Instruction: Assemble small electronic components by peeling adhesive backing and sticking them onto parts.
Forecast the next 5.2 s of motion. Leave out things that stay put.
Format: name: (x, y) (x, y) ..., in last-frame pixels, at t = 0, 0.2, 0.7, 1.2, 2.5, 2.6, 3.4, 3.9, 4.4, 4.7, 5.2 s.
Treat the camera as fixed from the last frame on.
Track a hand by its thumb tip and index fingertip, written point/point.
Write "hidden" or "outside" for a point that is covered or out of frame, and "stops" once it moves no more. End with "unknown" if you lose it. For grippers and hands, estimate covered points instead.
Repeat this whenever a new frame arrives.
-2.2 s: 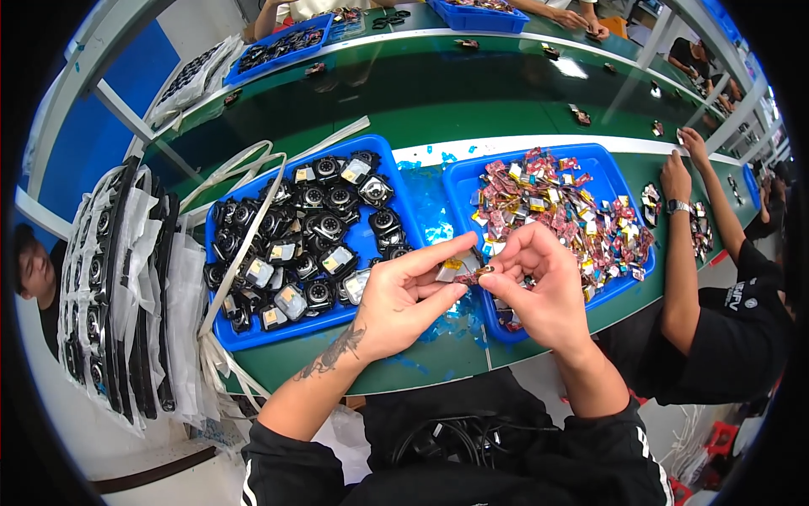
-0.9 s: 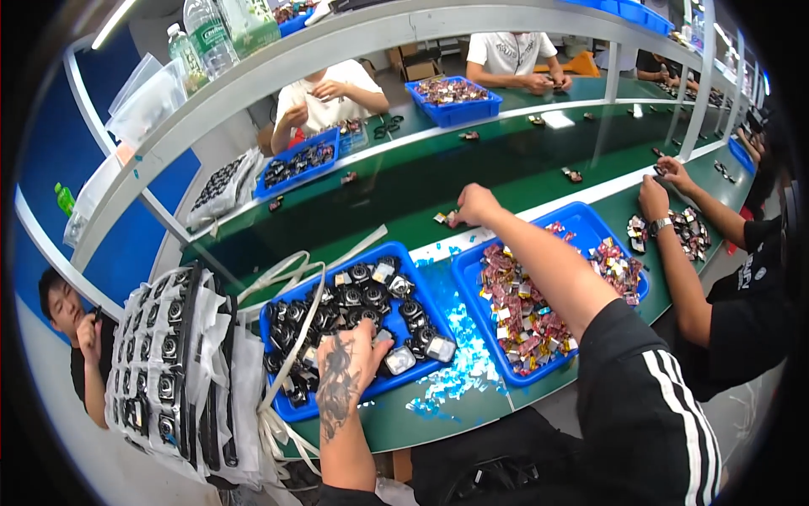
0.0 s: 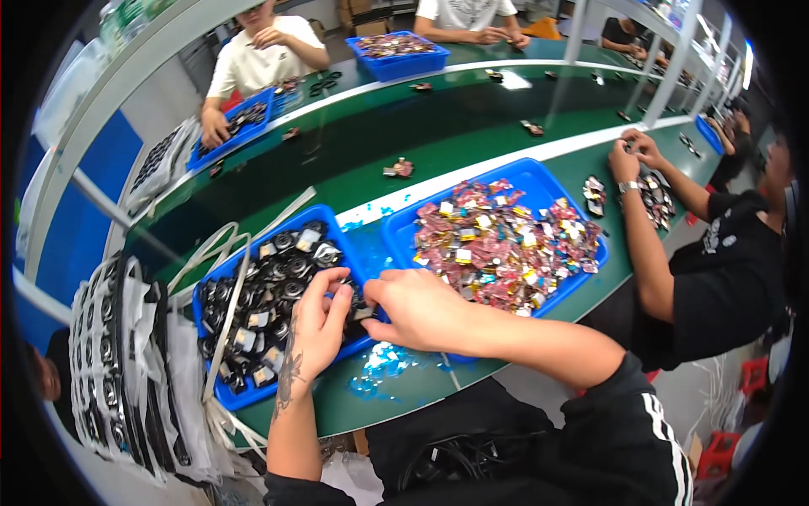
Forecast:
black watch case: (349, 292) (351, 281) (361, 303) (359, 299) (385, 311) (393, 318) (367, 304) (369, 290) (395, 287) (400, 288) (403, 297)
red circuit board with battery: hidden hidden hidden (551, 275) (421, 321) (425, 326) (391, 290) (436, 295) (403, 301) (406, 314) (420, 326)
left hand: (342, 292)/(341, 279) (337, 288)/(350, 273) (359, 293)/(371, 286) (366, 298)/(359, 272) (413, 333)/(417, 328) (420, 339)/(423, 329) (394, 304)/(401, 300) (378, 302)/(365, 254) (395, 313)/(388, 270) stops
right hand: (370, 324)/(379, 302) (366, 309)/(374, 289) (545, 320)/(559, 309) (543, 279)/(550, 272) (431, 298)/(428, 284) (424, 298)/(423, 285) (429, 317)/(416, 299) (431, 293)/(428, 280) (404, 301)/(401, 291) (407, 302)/(407, 295) (416, 305)/(432, 296)

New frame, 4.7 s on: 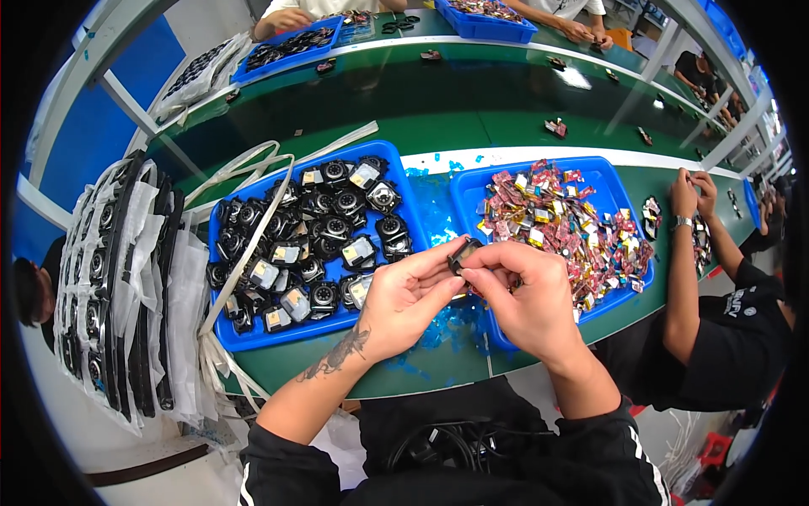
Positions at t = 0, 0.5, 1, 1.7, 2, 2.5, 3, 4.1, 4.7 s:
black watch case: (464, 256) (494, 266) (486, 267) (479, 283) (484, 270) (486, 267) (475, 268) (463, 132) (520, 122)
red circuit board with battery: (469, 286) (506, 301) (505, 291) (500, 292) (502, 283) (497, 281) (485, 280) (462, 131) (527, 123)
black watch case: hidden hidden hidden hidden hidden hidden hidden (357, 254) (389, 236)
left hand: (455, 284)/(461, 238) (451, 286)/(461, 237) (460, 295)/(477, 270) (464, 309)/(470, 299) (464, 305)/(480, 272) (464, 298)/(481, 269) (463, 294)/(480, 265) (358, 261)/(348, 237) (390, 234)/(379, 228)
right hand: (472, 273)/(475, 266) (484, 279)/(505, 273) (502, 293)/(498, 285) (493, 299)/(496, 281) (492, 294)/(507, 274) (493, 288)/(522, 290) (491, 286)/(521, 297) (471, 139)/(479, 126) (537, 176)/(534, 170)

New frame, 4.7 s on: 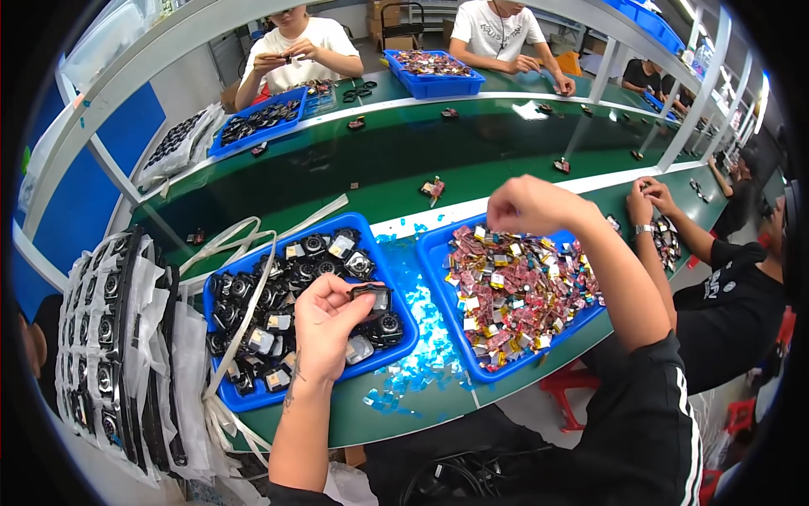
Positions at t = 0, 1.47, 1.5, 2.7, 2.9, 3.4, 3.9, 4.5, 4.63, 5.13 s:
black watch case: (370, 297) (385, 305) (387, 306) (385, 304) (390, 305) (397, 307) (406, 314) stops
red circuit board with battery: hidden (541, 261) (538, 265) (408, 315) (417, 310) (418, 304) (450, 336) (446, 331) stops
left hand: (371, 296)/(361, 292) (416, 320)/(418, 303) (419, 322)/(421, 304) (410, 326)/(414, 322) (414, 323)/(420, 322) (415, 309)/(427, 313) (444, 346)/(442, 331) (438, 343)/(437, 334) stops
right hand: (498, 225)/(494, 220) (543, 254)/(541, 253) (540, 258)/(538, 257) (483, 274)/(485, 273) (523, 254)/(523, 250) (445, 338)/(451, 322) (452, 331)/(453, 322) (447, 327)/(453, 319) (445, 326)/(452, 318) (446, 319)/(454, 307)

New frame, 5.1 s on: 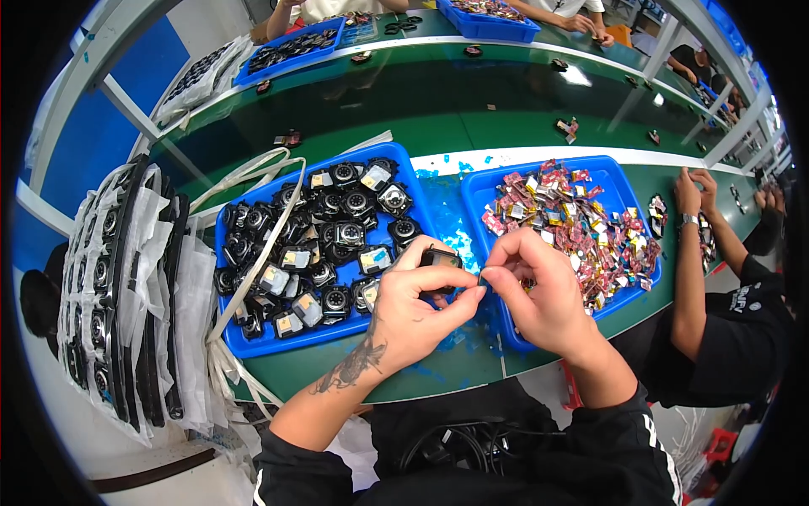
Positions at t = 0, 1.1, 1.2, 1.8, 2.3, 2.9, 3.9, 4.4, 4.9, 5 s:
black watch case: (441, 263) (461, 247) (465, 249) (472, 252) (488, 265) (483, 264) (481, 278) (467, 284) (451, 149) (458, 127)
red circuit board with battery: (483, 280) (515, 273) (501, 268) (480, 270) (500, 289) (503, 294) (491, 285) (475, 286) (451, 154) (458, 128)
left hand: (476, 295)/(475, 283) (449, 267)/(446, 207) (452, 269)/(448, 209) (467, 280)/(470, 227) (468, 293)/(480, 236) (468, 289)/(494, 266) (484, 301)/(484, 237) (482, 293)/(487, 250) (391, 279)/(372, 254) (392, 292)/(377, 264)
right hand: (487, 272)/(498, 259) (503, 271)/(506, 255) (493, 273)/(495, 258) (480, 270)/(481, 261) (481, 272)/(509, 264) (502, 291)/(501, 277) (497, 293)/(516, 272) (488, 288)/(506, 262) (473, 150)/(476, 128) (463, 134)/(472, 121)

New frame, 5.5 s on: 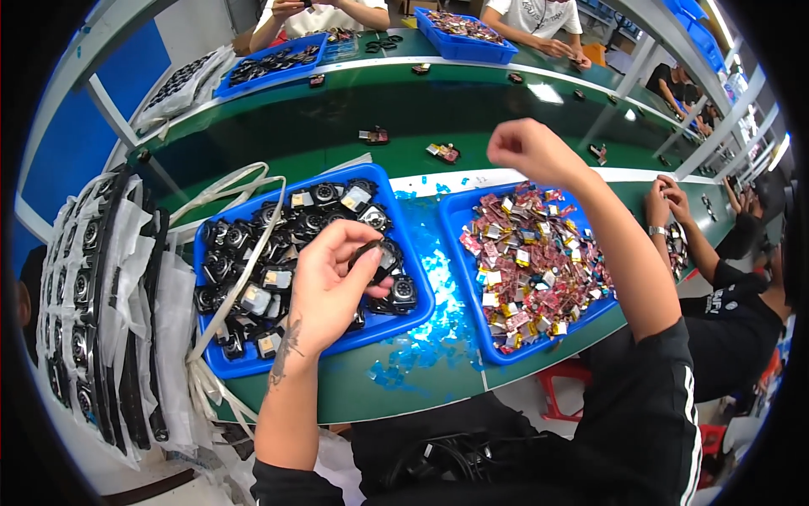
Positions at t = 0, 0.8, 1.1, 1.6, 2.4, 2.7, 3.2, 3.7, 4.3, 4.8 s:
black watch case: (377, 261) (386, 259) (399, 254) (424, 300) (430, 295) (416, 289) (435, 302) (390, 255) (398, 276) (424, 290)
red circuit board with battery: hidden (485, 227) (464, 265) (465, 298) (466, 305) (451, 285) (469, 312) (446, 328) (466, 300) (466, 308)
left hand: (374, 253)/(373, 243) (384, 249)/(375, 240) (404, 273)/(427, 249) (448, 311)/(461, 286) (463, 317)/(459, 305) (452, 306)/(447, 299) (461, 312)/(467, 294) (394, 252)/(388, 225) (430, 284)/(438, 275) (452, 314)/(453, 307)
right hand: (494, 163)/(495, 157) (496, 228)/(492, 222) (482, 269)/(477, 255) (468, 287)/(465, 290) (473, 300)/(477, 292) (486, 300)/(479, 288) (480, 308)/(477, 297) (483, 326)/(478, 318) (465, 317)/(468, 305) (473, 313)/(479, 304)

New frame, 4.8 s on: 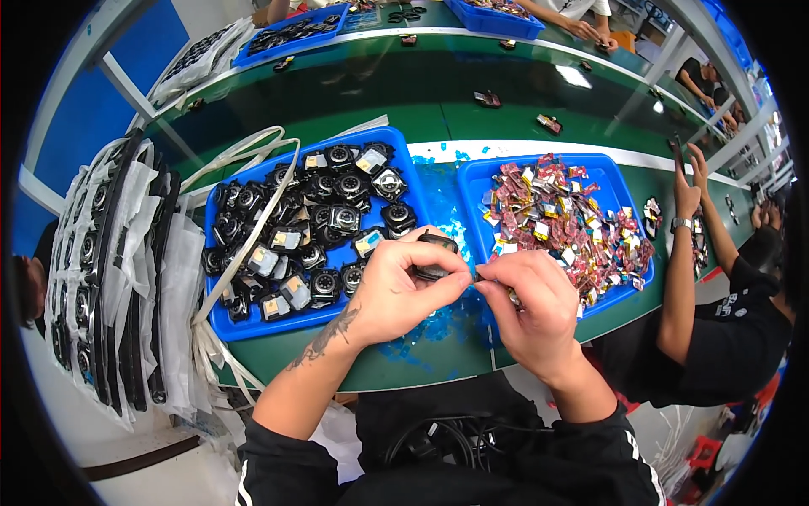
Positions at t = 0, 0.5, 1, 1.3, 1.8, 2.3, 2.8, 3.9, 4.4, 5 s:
black watch case: (434, 253) (433, 256) (428, 244) (448, 244) (477, 247) (476, 246) (476, 249) (469, 243) (463, 268) (476, 272)
red circuit board with battery: (478, 277) (480, 274) (538, 280) (533, 277) (479, 269) (479, 265) hidden (486, 272) (483, 280) (494, 281)
left hand: (463, 283)/(465, 276) (465, 283)/(464, 278) (451, 274)/(452, 267) (451, 263)/(463, 218) (465, 279)/(481, 237) (466, 277)/(479, 233) (466, 280)/(476, 236) (462, 280)/(489, 256) (467, 286)/(472, 277) (475, 292)/(485, 275)
right hand: (485, 283)/(492, 273) (484, 287)/(488, 278) (532, 292)/(546, 276) (532, 285)/(540, 269) (480, 269)/(484, 260) (479, 262)/(483, 255) (481, 265)/(497, 265) (500, 277)/(501, 263) (499, 278)/(500, 276) (493, 288)/(501, 256)

